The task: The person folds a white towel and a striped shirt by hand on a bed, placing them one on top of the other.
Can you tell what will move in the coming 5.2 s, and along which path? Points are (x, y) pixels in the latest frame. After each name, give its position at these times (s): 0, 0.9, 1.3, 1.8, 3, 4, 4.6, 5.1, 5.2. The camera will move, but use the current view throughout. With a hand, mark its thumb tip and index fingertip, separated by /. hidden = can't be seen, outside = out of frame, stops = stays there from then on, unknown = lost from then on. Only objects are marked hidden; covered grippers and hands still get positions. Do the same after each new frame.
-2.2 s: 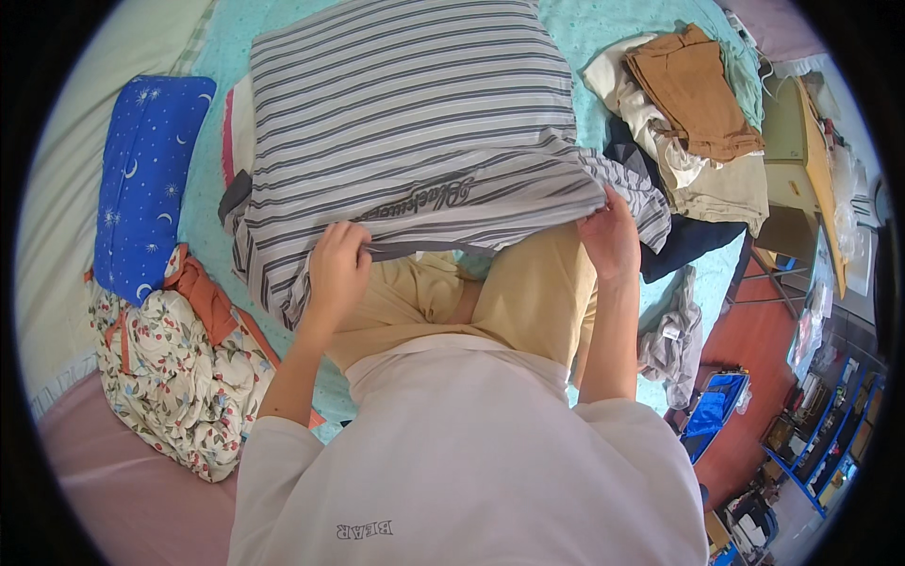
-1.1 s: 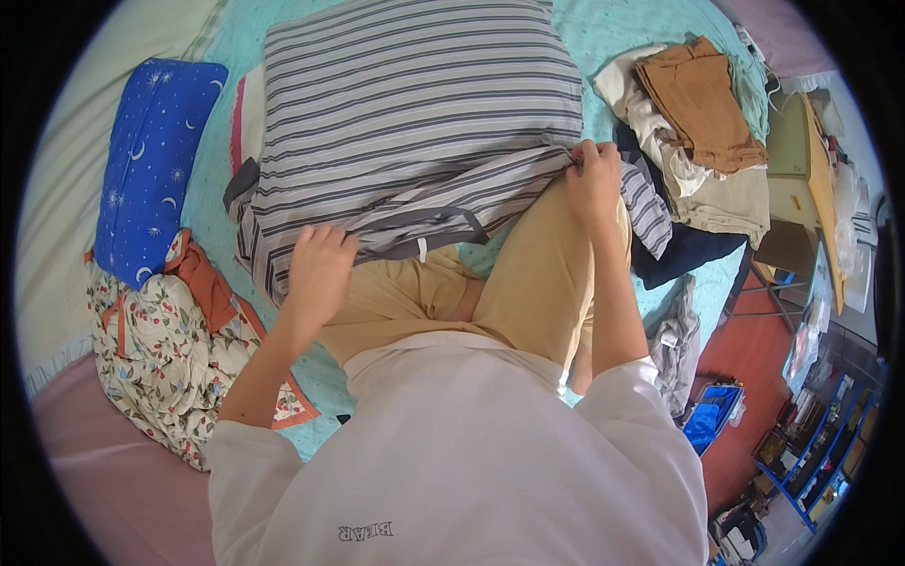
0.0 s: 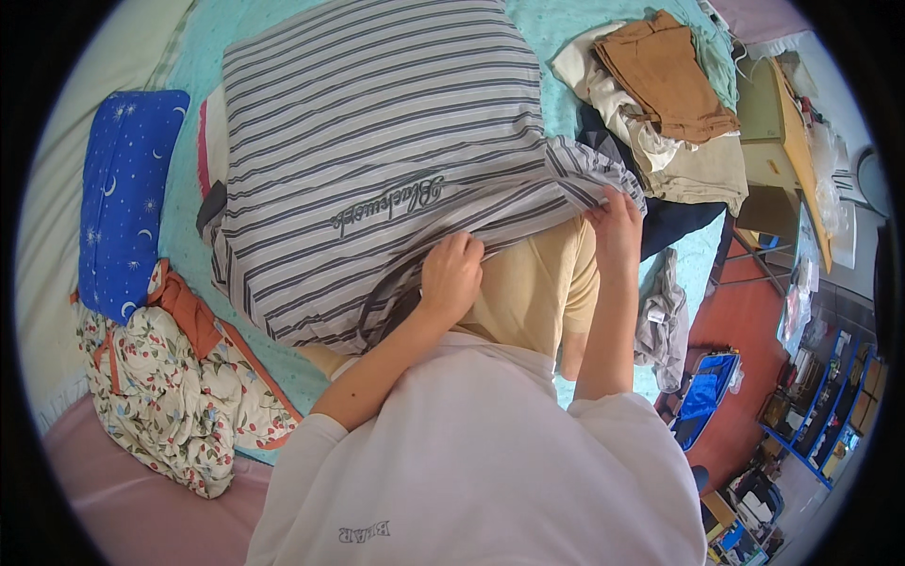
gray striped long-sleeve shirt: (387, 153) (395, 151) (393, 146) (395, 141) (396, 140) (396, 126) (380, 143) stops
left hand: (475, 262)/(476, 249) (519, 312)/(518, 301) (557, 307)/(575, 261) (547, 303)/(556, 287) (537, 312)/(547, 298) (550, 317)/(549, 310) (538, 316)/(541, 307) (334, 77)/(326, 76) (345, 65)/(338, 66)
right hand: (609, 183)/(604, 186) (591, 279)/(588, 271) (619, 188)/(637, 186) (715, 194)/(710, 193) (714, 222)/(710, 227) outside (514, 193)/(528, 153) (520, 247)/(547, 201) (523, 248)/(549, 202)

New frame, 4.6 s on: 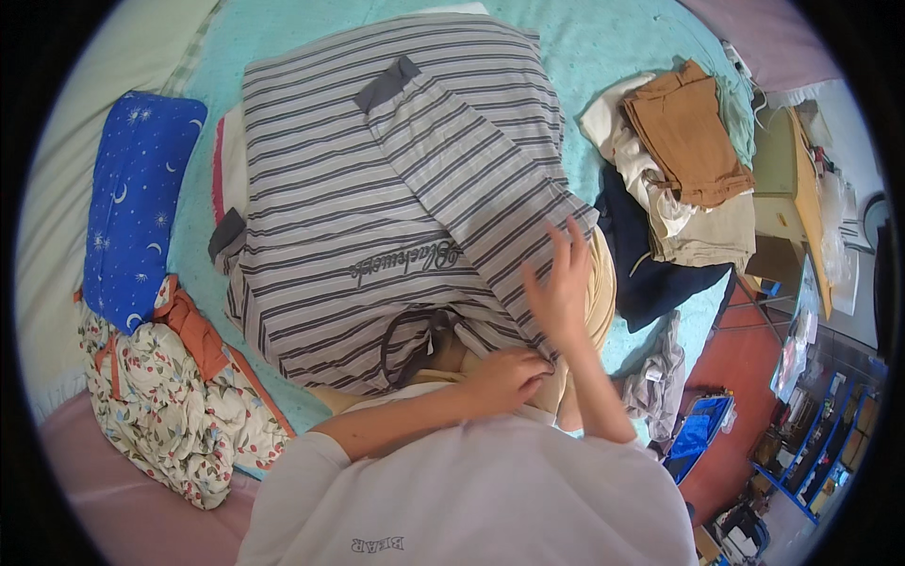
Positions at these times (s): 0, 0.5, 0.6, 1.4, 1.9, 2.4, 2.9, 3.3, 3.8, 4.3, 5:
gray striped long-sleeve shirt: (404, 198) (404, 191) (407, 188) (418, 181) (410, 189) (410, 185) (409, 181) (411, 174) (408, 183) stops
left hand: (543, 380)/(548, 372) (359, 111)/(350, 108) (371, 100)/(363, 100) (485, 189)/(496, 178) (413, 131)/(426, 101) (443, 175)/(464, 145) (437, 155)/(453, 121) (439, 132)/(451, 100) (534, 295)/(528, 285) (528, 268)/(529, 246) (529, 275)/(536, 258)
right hand: (533, 263)/(552, 227) (533, 313)/(564, 272) (536, 314)/(566, 273) (507, 277)/(528, 230) (515, 261)/(546, 226) (482, 243)/(503, 209) (482, 219)/(519, 190) (517, 223)/(550, 201) (564, 212)/(570, 195) (567, 198)/(560, 196) (575, 181)/(582, 183)

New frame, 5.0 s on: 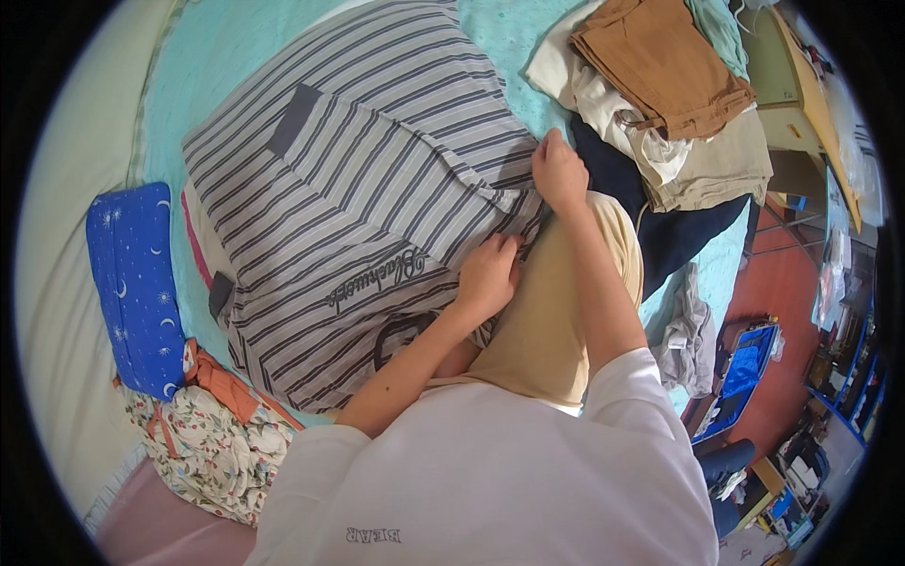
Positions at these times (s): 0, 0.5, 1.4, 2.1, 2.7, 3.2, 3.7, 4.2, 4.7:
gray striped long-sleeve shirt: (365, 202) (364, 209) (356, 207) (370, 206) (339, 227) (325, 235) (283, 273) (345, 218) (323, 226)
left hand: (512, 261)/(516, 241) (528, 277)/(536, 246) (327, 139)/(329, 108) (240, 317)/(249, 318) (224, 298)/(233, 305) (131, 373)/(131, 373) (105, 312)/(104, 305) (251, 354)/(245, 352) (278, 400)/(270, 404)
right hand: (540, 144)/(549, 143) (466, 176)/(459, 147) (467, 206)/(500, 170) (377, 340)/(360, 303) (352, 395)/(320, 398) (355, 410)/(330, 406) (357, 411)/(331, 409) (317, 313)/(295, 297) (262, 184)/(251, 175)

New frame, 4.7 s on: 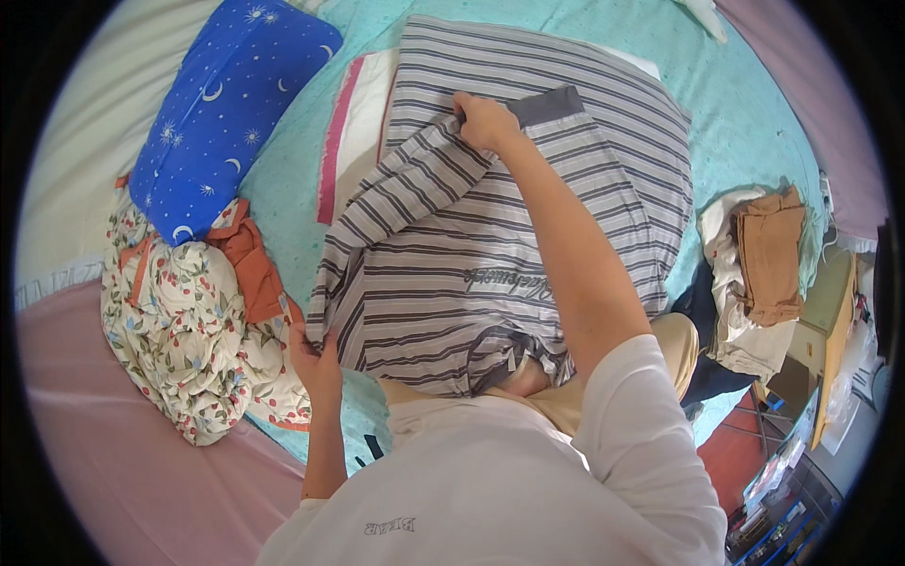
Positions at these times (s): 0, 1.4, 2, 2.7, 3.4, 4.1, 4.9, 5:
gray striped long-sleeve shirt: (512, 209) (529, 220) (539, 219) (535, 214) (535, 209) (539, 207) (539, 224) (539, 225)
left hand: (332, 330)/(321, 329) (394, 229)/(391, 214) (383, 225)/(373, 217) (390, 234)/(375, 218) (550, 165)/(561, 139) (572, 163)/(589, 135) (453, 247)/(484, 210) (447, 251)/(478, 213)
right hand: (464, 123)/(456, 106) (644, 172)/(648, 157) (635, 195)/(646, 177) (617, 170)/(633, 154) (593, 185)/(625, 166) (580, 172)/(605, 148) (600, 232)/(619, 199) (605, 237)/(625, 205)

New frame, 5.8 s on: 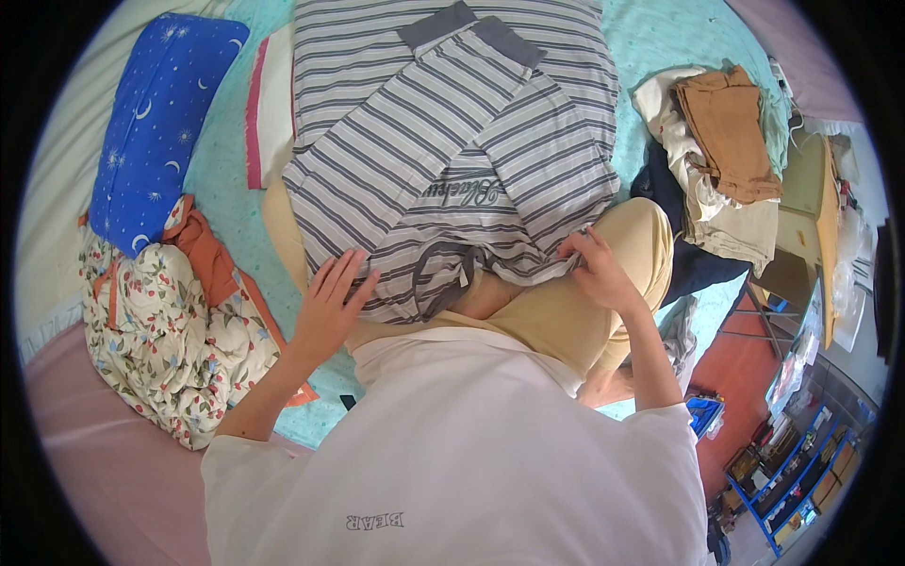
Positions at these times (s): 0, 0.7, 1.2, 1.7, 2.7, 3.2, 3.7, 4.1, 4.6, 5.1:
gray striped long-sleeve shirt: (452, 134) (455, 105) (451, 52) (453, 55) (459, 50) (461, 43) (456, 44) (456, 60) stops
left hand: (353, 303)/(375, 272) (244, 230)/(280, 206) (279, 30)/(283, 32) (307, 35)/(310, 41) (294, 95)/(282, 95) (266, 104)/(269, 101) (249, 103)/(259, 97) (280, 114)/(279, 112) (339, 103)/(323, 75) (338, 96)/(327, 70)
right hand: (584, 269)/(568, 257) (660, 201)/(650, 190) (594, 16)/(602, 29) (610, 27)/(618, 35) (624, 89)/(631, 93) (655, 105)/(652, 108) (662, 101)/(649, 101) (642, 111)/(641, 123) (591, 17)/(599, 19) (598, 4)/(600, 6)

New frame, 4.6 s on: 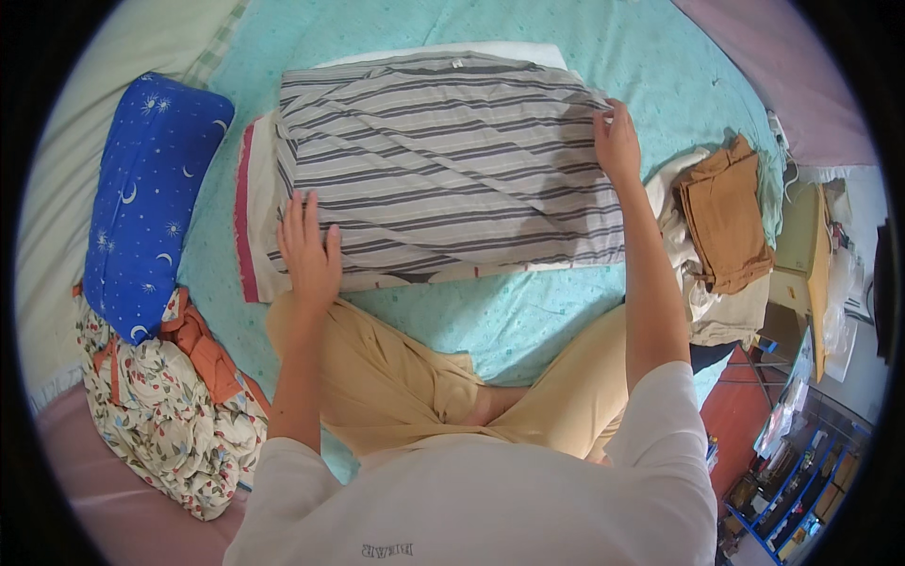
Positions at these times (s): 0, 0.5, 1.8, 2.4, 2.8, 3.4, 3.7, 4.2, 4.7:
left hand: (330, 228)/(311, 195) (328, 221)/(314, 191) (350, 257)/(347, 230) (280, 242)/(281, 241) (230, 225)/(237, 225) (256, 240)/(265, 236) (293, 216)/(280, 199) (286, 163)/(283, 156) (274, 104)/(278, 107)
right hand: (597, 112)/(605, 112) (603, 88)/(604, 89) (618, 181)/(625, 172) (637, 208)/(634, 211) (663, 209)/(659, 210) (628, 227)/(629, 232) (604, 164)/(620, 153) (612, 116)/(628, 111) (612, 75)/(617, 80)

